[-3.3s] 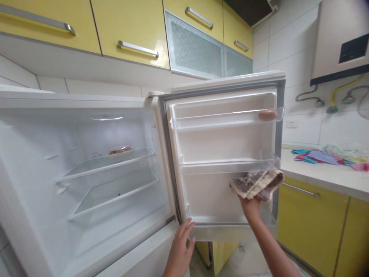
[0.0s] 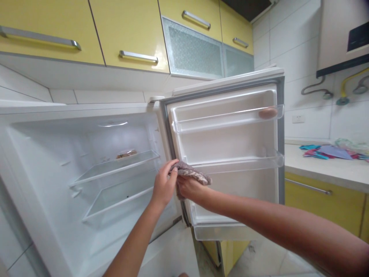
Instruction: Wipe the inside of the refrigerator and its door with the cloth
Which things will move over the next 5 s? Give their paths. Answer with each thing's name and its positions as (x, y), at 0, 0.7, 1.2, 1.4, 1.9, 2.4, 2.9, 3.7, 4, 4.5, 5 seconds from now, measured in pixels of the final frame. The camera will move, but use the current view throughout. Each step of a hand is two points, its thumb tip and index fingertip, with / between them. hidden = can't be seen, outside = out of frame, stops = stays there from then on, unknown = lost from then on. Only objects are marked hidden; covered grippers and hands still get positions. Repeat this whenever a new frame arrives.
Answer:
brown and cream patterned cloth: (188, 176) (264, 165) (270, 172) (226, 173) (197, 188) (203, 151) (194, 155) (207, 155) (231, 158) (258, 166) (200, 169)
left hand: (175, 167)/(178, 161) (184, 179)/(186, 165) (182, 183)/(186, 166) (182, 183)/(186, 166) (183, 194)/(186, 167) (184, 190)/(185, 167) (183, 167)/(178, 152) (202, 158)/(200, 155) (225, 164)/(223, 157) (262, 172)/(254, 156) (199, 171)/(203, 161)
right hand: (179, 187)/(171, 193) (256, 178)/(254, 167) (263, 164)/(260, 162) (225, 166)/(225, 164) (195, 182)/(195, 173) (204, 166)/(197, 150) (202, 156)/(198, 155) (241, 152)/(233, 150) (271, 161)/(268, 166) (274, 163)/(266, 159) (278, 164)/(277, 152)

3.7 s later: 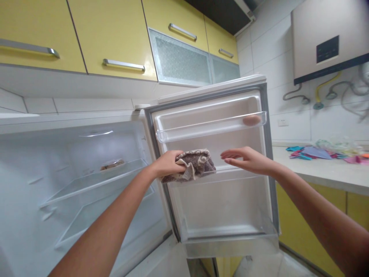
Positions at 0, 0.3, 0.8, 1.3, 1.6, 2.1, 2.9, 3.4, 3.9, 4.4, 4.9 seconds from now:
brown and cream patterned cloth: (193, 165) (217, 168) (245, 175) (187, 180) (206, 180) (260, 176) (237, 153) (237, 152) (184, 159) (176, 166) (200, 172)
left hand: (188, 169)/(187, 166) (211, 174)/(210, 168) (248, 182)/(241, 165) (185, 183)/(190, 172) (210, 182)/(207, 173) (262, 178)/(256, 168) (244, 158)/(248, 159) (238, 155)/(247, 154) (183, 163)/(191, 165) (179, 171)/(181, 170) (196, 177)/(205, 173)
right hand: (226, 161)/(220, 159) (256, 169)/(255, 174) (260, 171)/(252, 167) (264, 172)/(262, 159) (268, 173)/(264, 162) (270, 179)/(273, 167) (270, 176)/(269, 163) stops

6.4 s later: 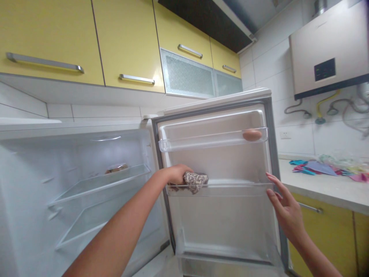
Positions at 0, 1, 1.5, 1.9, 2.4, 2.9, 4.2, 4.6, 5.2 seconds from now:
brown and cream patterned cloth: (191, 181) (219, 165) (239, 168) (198, 170) (170, 169) (174, 155) (190, 156) (159, 145) (181, 132)
left hand: (185, 185)/(193, 183) (221, 167)/(228, 168) (245, 171)/(247, 171) (200, 176)/(206, 175) (173, 165)/(169, 160) (164, 145)/(169, 143) (185, 145)/(188, 147) (165, 149)/(160, 143) (182, 140)/(183, 136)
right hand: (268, 191)/(268, 177) (268, 192)/(268, 177) (267, 190)/(267, 176) (267, 191)/(267, 176) (266, 152)/(271, 133) (265, 136)/(259, 126) (271, 135)/(260, 127) (268, 137)/(259, 125) (262, 139)/(258, 126)

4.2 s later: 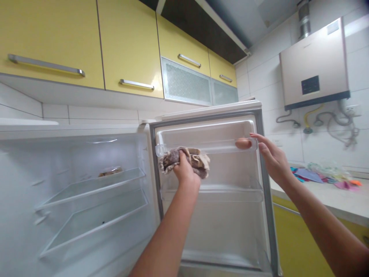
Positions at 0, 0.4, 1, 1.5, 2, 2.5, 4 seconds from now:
brown and cream patterned cloth: (186, 162) (156, 150) (178, 138) (229, 129) (236, 130) (192, 139) (198, 139)
left hand: (181, 151)/(184, 153) (162, 154)/(157, 149) (179, 146)/(180, 142) (228, 139)/(225, 137) (238, 133)/(236, 132) (191, 148)/(191, 143) (193, 144)/(194, 143)
right hand: (260, 144)/(250, 136) (257, 146)/(250, 135) (252, 148)/(249, 135) (254, 146)/(249, 134) stops

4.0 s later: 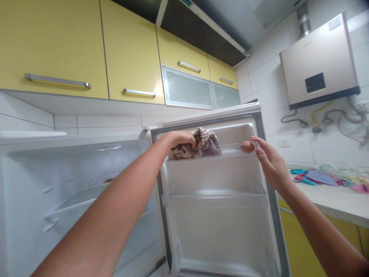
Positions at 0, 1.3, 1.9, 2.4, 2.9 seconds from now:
brown and cream patterned cloth: (198, 145) (234, 134) (193, 140) (130, 145) (195, 162)
left hand: (193, 149)/(195, 148) (226, 134)/(229, 129) (188, 140)/(192, 134) (138, 147)/(132, 145) (205, 173)/(205, 153)
right hand: (257, 150)/(251, 139) (255, 150)/(250, 139) (256, 149)/(250, 139) (255, 150)/(251, 140) (267, 150)/(254, 139)

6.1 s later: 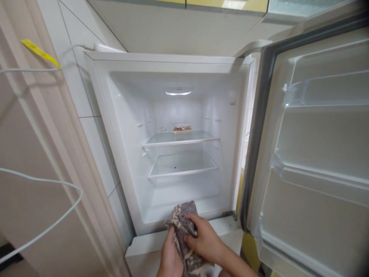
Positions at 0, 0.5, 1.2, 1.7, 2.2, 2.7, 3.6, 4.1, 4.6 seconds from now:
brown and cream patterned cloth: (184, 232) (185, 226) (190, 224) (165, 205) (171, 208) (169, 210) (167, 206) (166, 205) (198, 199)
right hand: (189, 238)/(183, 218) (189, 257)/(179, 233) (200, 198)/(202, 205) (200, 199)/(197, 203) (212, 204)/(208, 201) (214, 207)/(211, 200) (217, 210)/(212, 202) (217, 210)/(212, 203) (217, 207)/(215, 198)

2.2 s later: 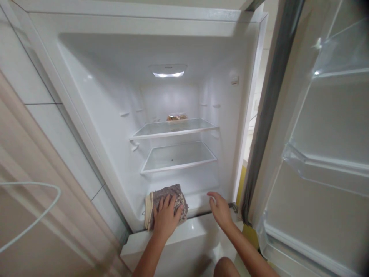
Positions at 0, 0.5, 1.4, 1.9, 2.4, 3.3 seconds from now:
brown and cream patterned cloth: (166, 205) (165, 206) (162, 203) (161, 201) (195, 193) hidden
right hand: (210, 199)/(206, 196) (213, 200)/(209, 193) (215, 203)/(210, 195) (216, 203)/(211, 196) (215, 201)/(214, 191) (216, 202)/(211, 196)

